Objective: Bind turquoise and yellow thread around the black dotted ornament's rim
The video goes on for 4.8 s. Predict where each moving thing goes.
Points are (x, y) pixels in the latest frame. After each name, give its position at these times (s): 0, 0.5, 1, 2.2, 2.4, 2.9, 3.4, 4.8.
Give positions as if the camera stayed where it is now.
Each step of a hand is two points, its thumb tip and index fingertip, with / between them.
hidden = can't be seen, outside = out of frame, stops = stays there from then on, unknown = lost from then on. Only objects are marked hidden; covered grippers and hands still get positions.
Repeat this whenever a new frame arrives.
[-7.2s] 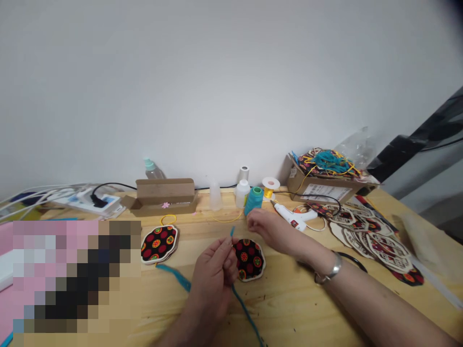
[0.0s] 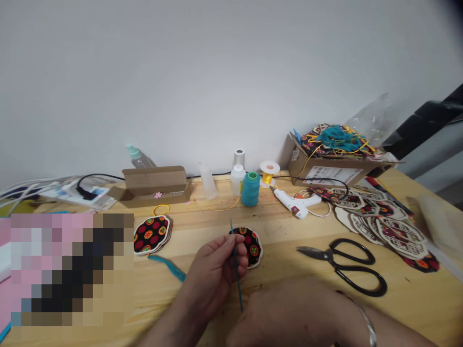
long turquoise thread bundle: (239, 287) (234, 290) (228, 290) (222, 295) (221, 296) (224, 299) (225, 302) (221, 303)
black scissors: (340, 260) (340, 260) (340, 260) (340, 260) (340, 260) (340, 260) (336, 259) (301, 268)
left hand: (239, 238)/(243, 241) (236, 235)/(241, 241) (244, 241)/(246, 249) (234, 240)/(239, 250) (234, 240)/(238, 251) (235, 238)/(239, 250) (237, 242)/(241, 252) (229, 243)/(236, 253)
right hand: outside outside (238, 225)/(238, 247) (316, 81)/(267, 108) (358, 26)/(285, 79) unknown

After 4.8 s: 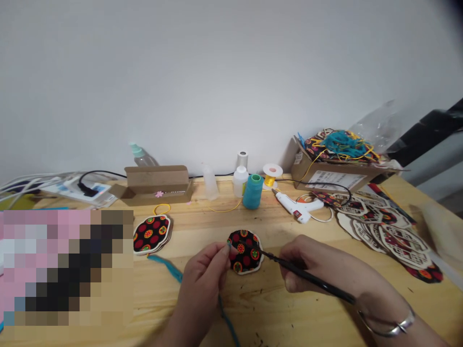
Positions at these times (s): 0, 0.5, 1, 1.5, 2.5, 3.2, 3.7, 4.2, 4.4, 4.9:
long turquoise thread bundle: (221, 307) (223, 316) (223, 317) (223, 316) (222, 313) (225, 309) (225, 316) (226, 317) (228, 317) (230, 308)
black scissors: (304, 274) (292, 278) (289, 275) (287, 275) (324, 250) (330, 249) stops
left hand: (230, 245)/(237, 255) (236, 253)/(243, 258) (236, 252)/(244, 257) (235, 251)/(243, 258) (228, 241)/(236, 249) (215, 236)/(241, 233) (222, 249)/(236, 231) unknown
right hand: (279, 289)/(296, 285) (267, 293)/(285, 288) (268, 291)/(282, 291) (268, 290)/(279, 292) (328, 254)/(335, 258) (234, 257)/(236, 257) (234, 264)/(233, 256) (236, 259)/(240, 265) (237, 254)/(245, 264) (241, 249)/(246, 257)

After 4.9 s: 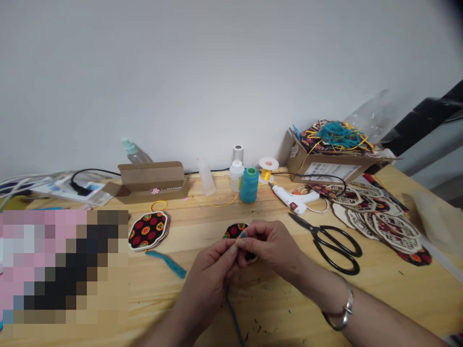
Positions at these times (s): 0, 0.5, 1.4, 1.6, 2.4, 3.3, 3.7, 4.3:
long turquoise thread bundle: (227, 298) (227, 298) (223, 291) (223, 289) (228, 294) (227, 287) (222, 285) (229, 294)
left hand: (242, 245)/(248, 255) (243, 247)/(244, 265) (224, 236)/(226, 236) (224, 234)/(227, 234) (232, 239)/(237, 240) (225, 235)/(229, 237) (219, 234)/(221, 227) (243, 253)/(253, 258)
right hand: (237, 241)/(242, 249) (238, 239)/(241, 243) (246, 236)/(248, 237) (248, 233)/(248, 238) (246, 227)/(250, 235) (245, 261)/(247, 271) (250, 248)/(254, 252) (248, 242)/(252, 250)

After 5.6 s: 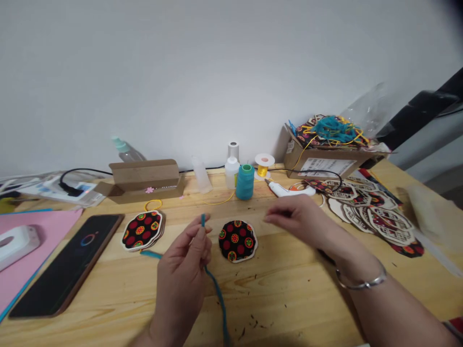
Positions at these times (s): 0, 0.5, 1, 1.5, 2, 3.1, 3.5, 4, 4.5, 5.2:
long turquoise thread bundle: (214, 280) (222, 294) (221, 292) (220, 288) (224, 297) (224, 291) (224, 292) (224, 292) (224, 292) (240, 245)
left hand: (209, 230)/(210, 222) (232, 244)/(236, 250) (230, 242)/(234, 242) (225, 234)/(231, 233) (238, 246)/(246, 253) (235, 245)/(240, 250) (237, 246)/(238, 259) (236, 245)/(237, 260) (236, 244)/(239, 261) (238, 248)/(245, 252)
right hand: (266, 219)/(268, 224) (243, 249)/(245, 252) (248, 230)/(249, 236) (248, 271)/(253, 277) (247, 242)/(247, 249) (242, 239)/(237, 239) (236, 253)/(229, 245) (234, 243)/(233, 257) (237, 237)/(236, 256) (248, 226)/(245, 234)

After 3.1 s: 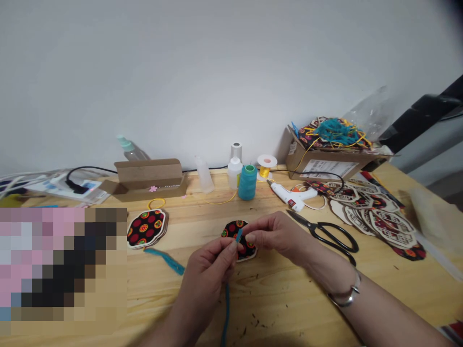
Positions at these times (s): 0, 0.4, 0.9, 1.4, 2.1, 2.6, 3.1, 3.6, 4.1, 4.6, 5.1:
long turquoise thread bundle: (227, 289) (227, 290) (227, 289) (227, 290) (243, 244) (251, 220) (239, 254) (236, 271) (234, 288) (228, 303) (230, 307)
left hand: (238, 244)/(243, 249) (240, 245)/(240, 258) (238, 244)/(239, 259) (238, 243)/(242, 260) (240, 247)/(247, 251) (235, 247)/(244, 254) (241, 246)/(248, 248) (238, 242)/(240, 250) (234, 238)/(238, 242) (238, 245)/(242, 255) (244, 249)/(249, 258)
right hand: (245, 238)/(239, 238) (239, 251)/(232, 244) (237, 242)/(235, 255) (240, 236)/(238, 255) (251, 226)/(248, 233) (285, 201)/(287, 209) (247, 294)/(242, 308) (247, 330)/(246, 338) outside (244, 239)/(255, 261) (236, 241)/(240, 248)

